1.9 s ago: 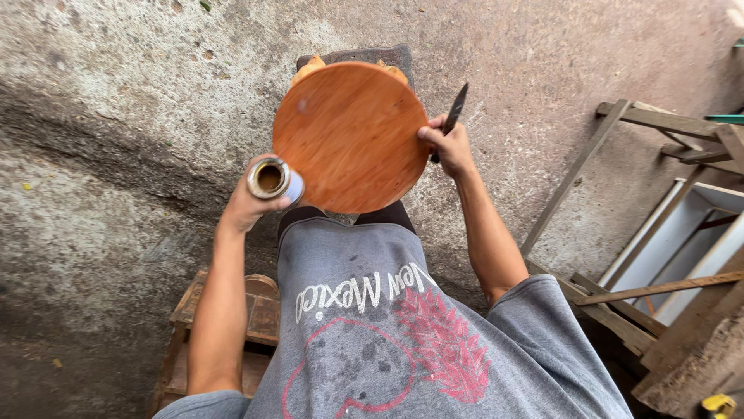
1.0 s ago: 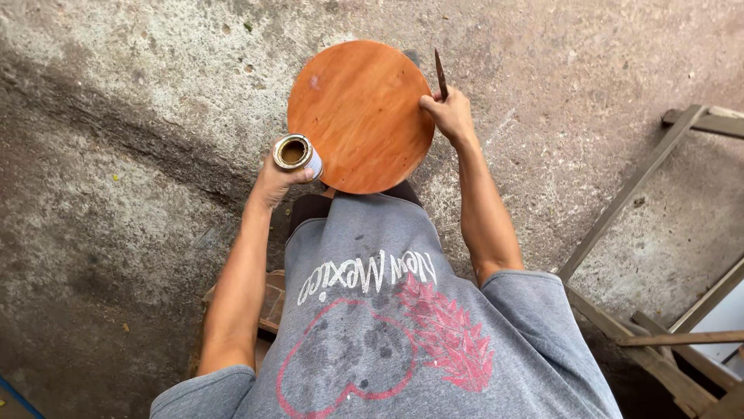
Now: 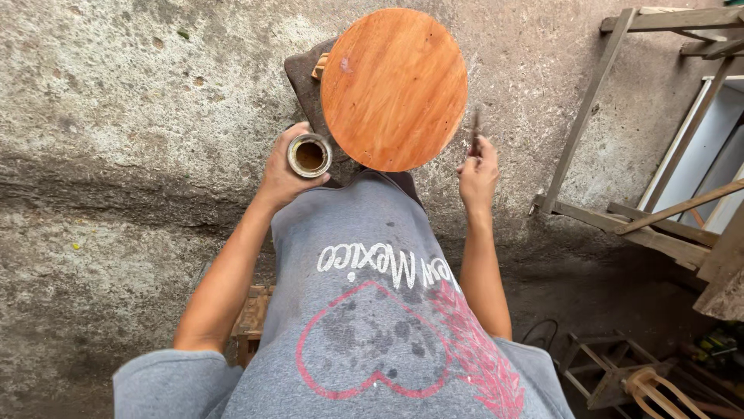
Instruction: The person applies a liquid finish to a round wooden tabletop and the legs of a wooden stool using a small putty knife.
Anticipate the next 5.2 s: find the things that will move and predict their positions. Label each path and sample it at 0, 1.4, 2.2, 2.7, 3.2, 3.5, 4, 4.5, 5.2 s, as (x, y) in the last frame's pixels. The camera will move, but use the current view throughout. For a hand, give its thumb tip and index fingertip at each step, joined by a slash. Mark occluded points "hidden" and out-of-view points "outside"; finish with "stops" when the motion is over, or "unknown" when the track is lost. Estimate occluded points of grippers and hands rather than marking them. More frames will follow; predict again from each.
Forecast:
small open tin can: (309, 156) (367, 148) (331, 120) (314, 105) (330, 97) (334, 102) (343, 124) (397, 137) (363, 101)
small black-handled knife: (475, 137) (397, 162) (429, 148) (421, 141) (431, 144) (441, 132) (452, 157) (434, 160) (427, 166)
left hand: (329, 181)/(307, 132) (370, 164)/(373, 120) (351, 141)/(329, 96) (333, 128)/(313, 84) (346, 120)/(331, 79) (346, 131)/(327, 75) (359, 154)/(351, 103) (384, 157)/(407, 125) (368, 127)/(369, 78)
right hand: (470, 157)/(476, 138) (409, 175)/(408, 164) (435, 157)/(429, 141) (423, 148)/(421, 142) (436, 142)/(435, 137) (442, 136)/(445, 129) (442, 170)/(456, 153) (439, 177)/(438, 167) (425, 177)/(431, 162)

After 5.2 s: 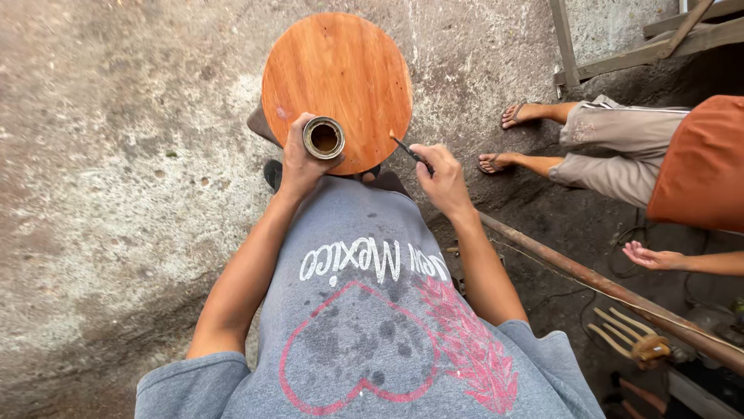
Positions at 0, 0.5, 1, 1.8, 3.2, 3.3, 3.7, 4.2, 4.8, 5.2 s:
small black-handled knife: (413, 154) (378, 167) (379, 163) (378, 162) (376, 167) (377, 161) (369, 164) (377, 157) (370, 162) (369, 159)
right hand: (418, 164)/(413, 148) (387, 174)/(379, 165) (388, 175)/(380, 163) (386, 175)/(377, 163) (386, 175)/(378, 164) (385, 173)/(377, 162) (383, 170)/(372, 159) (388, 171)/(376, 159) (381, 176)/(370, 162) (381, 173)/(368, 159)

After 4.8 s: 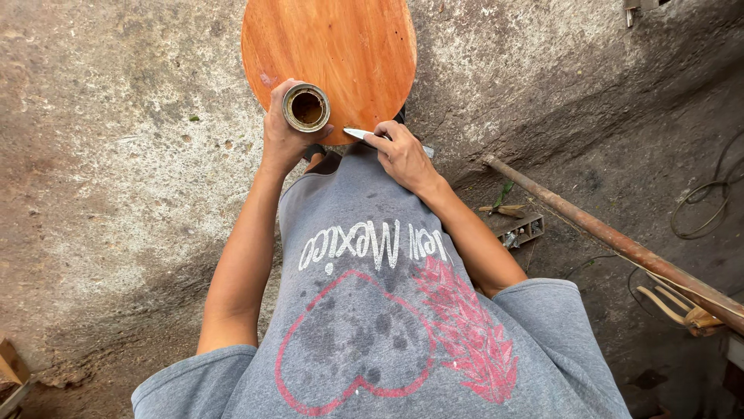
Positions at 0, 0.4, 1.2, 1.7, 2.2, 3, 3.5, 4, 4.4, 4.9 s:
small open tin can: (306, 108) (306, 108) (305, 108) (307, 108) (307, 107) (304, 114) (338, 121) (381, 104) (314, 125) (388, 133)
small black-handled knife: (367, 136) (366, 133) (367, 136) (365, 129) (368, 134) (366, 148) (418, 131) (450, 194) (395, 177) (438, 165)
left hand: (334, 127)/(299, 85) (335, 127)/(299, 85) (335, 129)/(300, 85) (336, 128)/(299, 86) (334, 127)/(299, 84) (332, 132)/(296, 91) (358, 141)/(339, 99) (383, 133)/(373, 83) (328, 152)/(320, 123) (395, 158)/(392, 115)
right hand: (381, 151)/(367, 137) (380, 148)/(365, 134) (381, 151)/(366, 141) (379, 145)/(361, 130) (382, 149)/(366, 139) (382, 154)/(367, 143) (422, 142)/(422, 129) (448, 201)/(453, 188) (395, 187)/(404, 173) (438, 179)/(444, 168)

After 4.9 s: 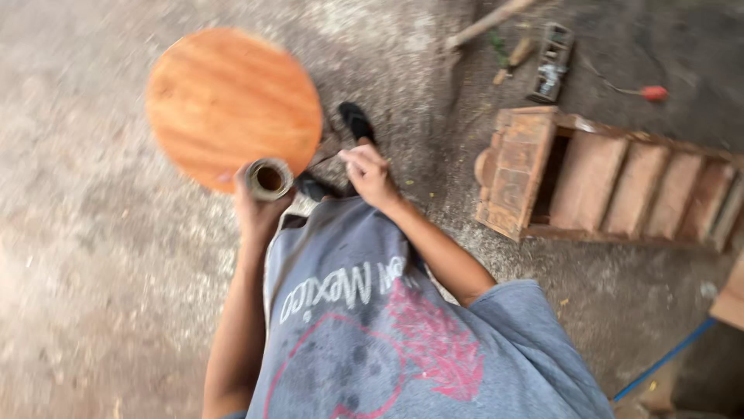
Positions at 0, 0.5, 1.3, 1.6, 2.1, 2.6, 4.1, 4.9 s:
small open tin can: (269, 179) (279, 174) (280, 176) stops
small black-handled knife: (337, 156) (332, 144) (349, 149) (348, 148) (329, 139) (273, 106) (276, 107) (307, 52)
right hand: (350, 164)/(343, 154) (340, 158)/(333, 146) (353, 152)/(356, 147) (350, 153)/(352, 146) (341, 147)/(332, 133) (290, 109)/(277, 102) (293, 116)/(278, 107) (323, 67)/(313, 54)

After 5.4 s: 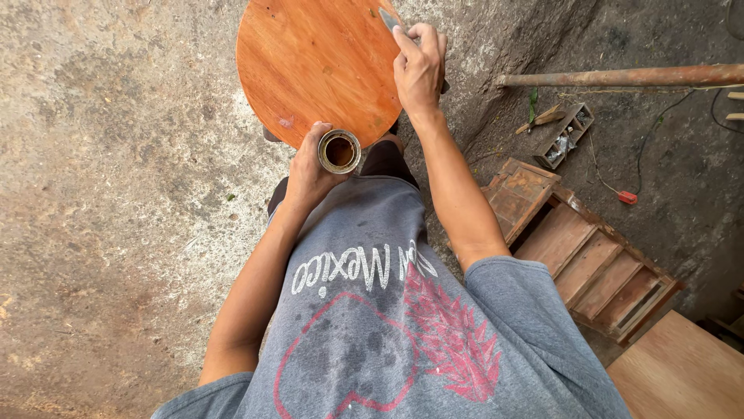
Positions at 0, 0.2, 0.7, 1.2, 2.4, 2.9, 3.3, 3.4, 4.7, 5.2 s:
small open tin can: (339, 151) (338, 150) (338, 149) (338, 149) (339, 148) (337, 148) (337, 149) (337, 149) (335, 146) (329, 140)
small black-handled knife: (394, 27) (386, 24) (383, 20) (379, 24) (386, 31) (388, 20) (384, 21) (391, 16) (412, 110) (395, 142)
right hand: (403, 46)/(394, 30) (400, 47)/(389, 28) (399, 43)/(388, 28) (397, 41)/(385, 30) (402, 50)/(391, 31) (401, 44)/(390, 28) (401, 42)/(391, 28) (404, 42)/(395, 28) (420, 119)/(415, 103) (404, 145)/(401, 132)

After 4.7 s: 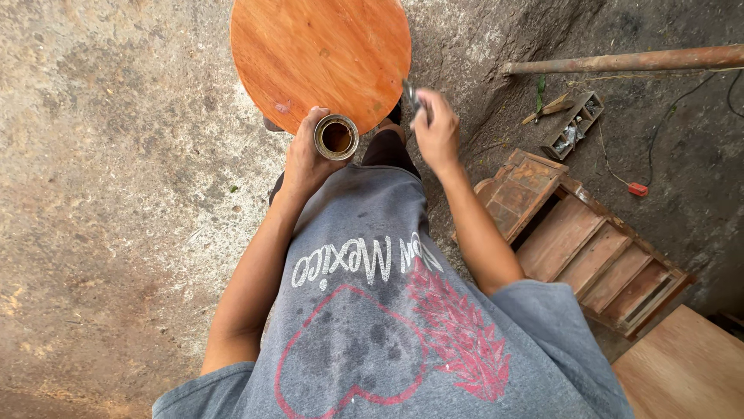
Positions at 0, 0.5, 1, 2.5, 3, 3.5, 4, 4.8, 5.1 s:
small open tin can: (336, 137) (330, 132) (332, 132) (332, 135) (331, 134) (330, 134) (330, 132) (323, 126) (288, 190)
small black-handled knife: (414, 100) (397, 133) (393, 123) (390, 119) (385, 119) (381, 116) (387, 110) (380, 120) (394, 148)
left hand: (349, 154)/(324, 111) (351, 145)/(321, 104) (349, 147)/(322, 108) (348, 151)/(321, 110) (347, 150)/(321, 110) (347, 151)/(319, 109) (346, 149)/(317, 108) (341, 146)/(312, 104) (315, 203)/(277, 169)
right hand: (422, 109)/(417, 93) (406, 136)/(403, 123) (404, 126)/(400, 112) (403, 131)/(397, 117) (394, 137)/(388, 121) (392, 130)/(383, 117) (397, 124)/(387, 110) (396, 132)/(386, 119) (398, 157)/(395, 144)

